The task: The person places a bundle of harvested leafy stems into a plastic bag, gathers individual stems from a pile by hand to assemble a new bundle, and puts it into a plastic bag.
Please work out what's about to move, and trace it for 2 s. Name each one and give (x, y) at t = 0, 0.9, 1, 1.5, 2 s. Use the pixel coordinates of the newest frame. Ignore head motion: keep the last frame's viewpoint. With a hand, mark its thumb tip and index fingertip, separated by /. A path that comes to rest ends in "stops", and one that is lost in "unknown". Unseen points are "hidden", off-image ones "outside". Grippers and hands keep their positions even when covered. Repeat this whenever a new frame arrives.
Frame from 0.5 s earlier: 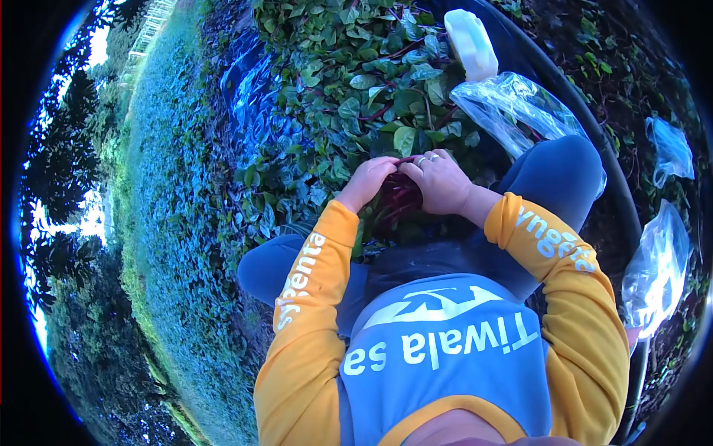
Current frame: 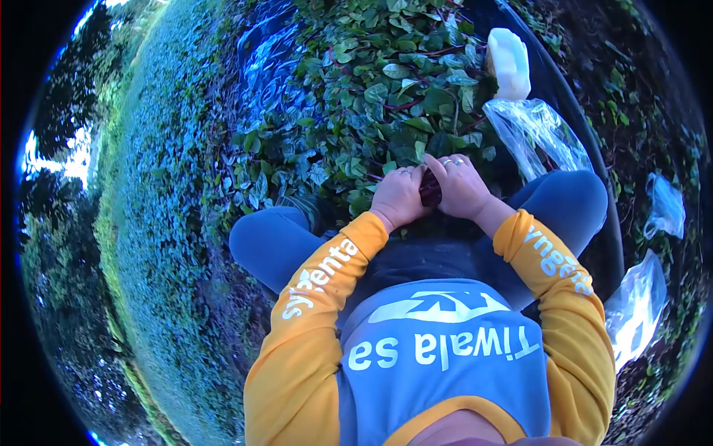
bundle of leafy greens with red stems: (428, 182) (430, 105) (430, 105) (435, 109) (523, 29)
left hand: (431, 202)/(424, 171) (307, 152)/(291, 129) (313, 151)/(298, 128) (411, 170)/(405, 173) (482, 126)/(468, 120)
right hand: (438, 190)/(429, 167) (471, 135)/(476, 103) (471, 137)/(477, 105) (478, 141)/(488, 109) (594, 94)/(598, 62)

